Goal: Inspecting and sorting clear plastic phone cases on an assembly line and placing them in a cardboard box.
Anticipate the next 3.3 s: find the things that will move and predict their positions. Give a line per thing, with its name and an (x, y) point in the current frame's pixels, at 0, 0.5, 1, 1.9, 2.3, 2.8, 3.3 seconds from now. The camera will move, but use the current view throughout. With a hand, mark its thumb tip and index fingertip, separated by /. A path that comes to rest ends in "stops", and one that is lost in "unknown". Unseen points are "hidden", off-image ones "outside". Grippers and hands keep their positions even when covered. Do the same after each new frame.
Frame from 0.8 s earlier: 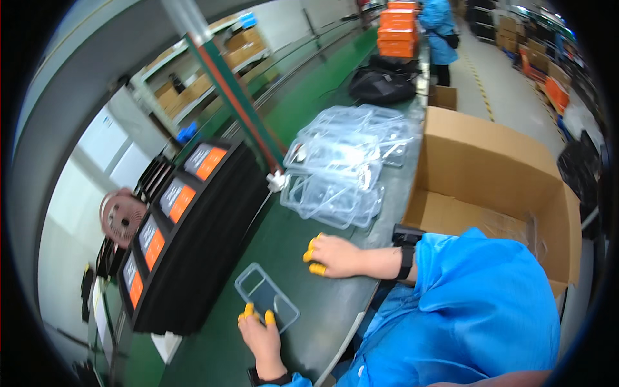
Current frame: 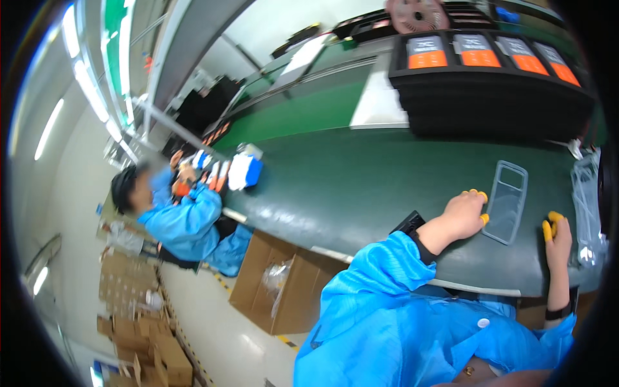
clear plastic phone case: (506, 202) (506, 202) (515, 209) (529, 223) (517, 241) stops
left hand: (484, 217)/(481, 202) (483, 202)/(480, 196) (499, 218)/(497, 214) (503, 206)/(495, 204) (494, 208)/(486, 200) (469, 207)/(463, 202) (476, 206)/(472, 200)
right hand: (549, 225)/(553, 219) (544, 214)/(550, 203) (540, 217)/(547, 210) (558, 223)/(558, 211) (535, 232)/(531, 221) (514, 230)/(510, 220) (513, 227)/(510, 219)

